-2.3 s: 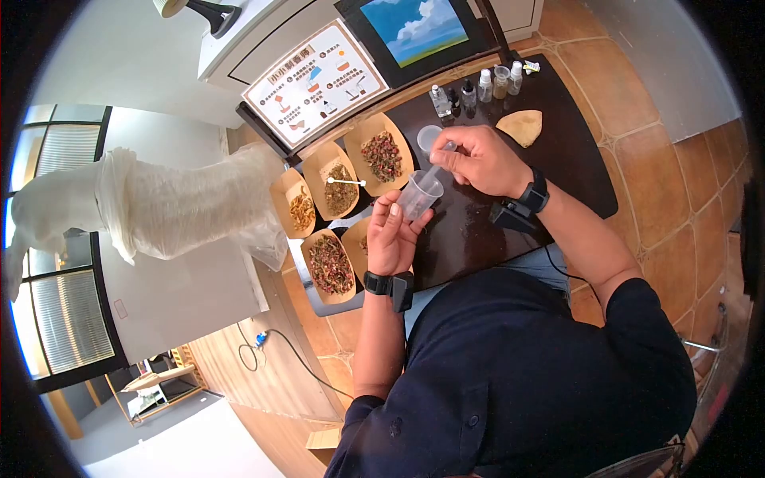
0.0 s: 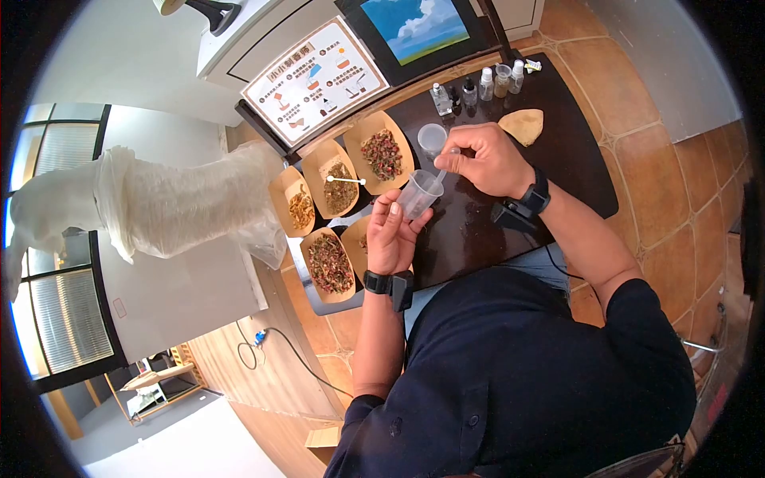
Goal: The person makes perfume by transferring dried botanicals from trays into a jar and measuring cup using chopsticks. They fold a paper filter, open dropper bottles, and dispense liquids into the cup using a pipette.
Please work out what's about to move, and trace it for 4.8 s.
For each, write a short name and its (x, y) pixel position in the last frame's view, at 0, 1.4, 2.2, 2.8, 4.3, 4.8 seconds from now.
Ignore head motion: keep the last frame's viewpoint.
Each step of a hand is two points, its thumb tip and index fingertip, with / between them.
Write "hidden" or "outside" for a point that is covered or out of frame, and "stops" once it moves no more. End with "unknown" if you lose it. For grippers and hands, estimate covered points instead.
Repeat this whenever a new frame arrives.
clear plastic measuring cup: hidden (422, 195) (445, 206) (444, 205) (439, 202) (438, 201)
clear plastic pipette: (442, 173) (443, 172) (448, 190) (445, 192) (456, 170) (469, 172)
right hand: (436, 159)/(445, 159) (441, 156)/(445, 158) (441, 190)/(444, 179) (442, 182)/(447, 177) (460, 165)/(463, 159) (476, 160)/(475, 157)

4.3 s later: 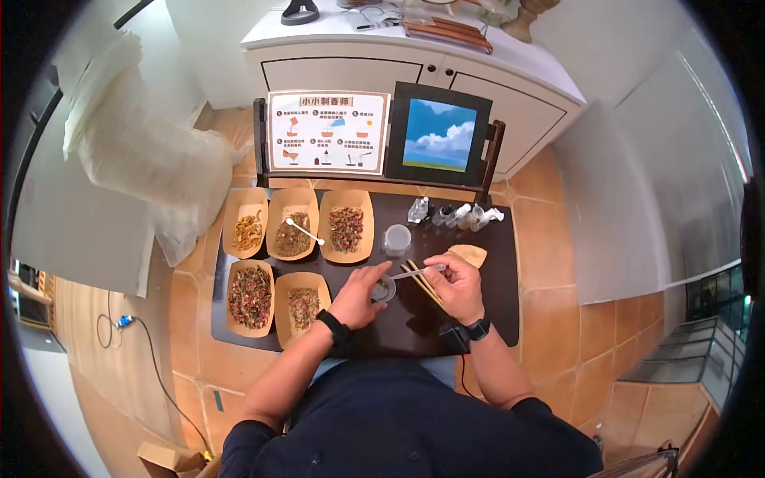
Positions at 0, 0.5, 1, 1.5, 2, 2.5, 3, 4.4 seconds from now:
clear plastic pipette: (415, 272) (422, 278) (425, 279) (420, 282) (407, 283) (401, 282) (387, 279) hidden
square glass perfume bottle: (418, 210) (418, 210) (418, 210) (418, 209) (384, 198) (335, 242) (352, 262) (376, 279)
left hand: (381, 307)/(389, 264) (384, 246)/(385, 222) (416, 216)/(412, 184) (414, 217)/(420, 196) (384, 209)/(383, 189) (332, 239)/(338, 225) (359, 273)/(357, 246) (381, 290)/(381, 267)
right hand: (424, 271)/(426, 267) (437, 272)/(435, 269) (446, 276)/(442, 274) (439, 281)/(437, 278) (422, 282)/(424, 278) (408, 279)/(409, 269) (428, 257)/(433, 248) (394, 280)/(394, 273)

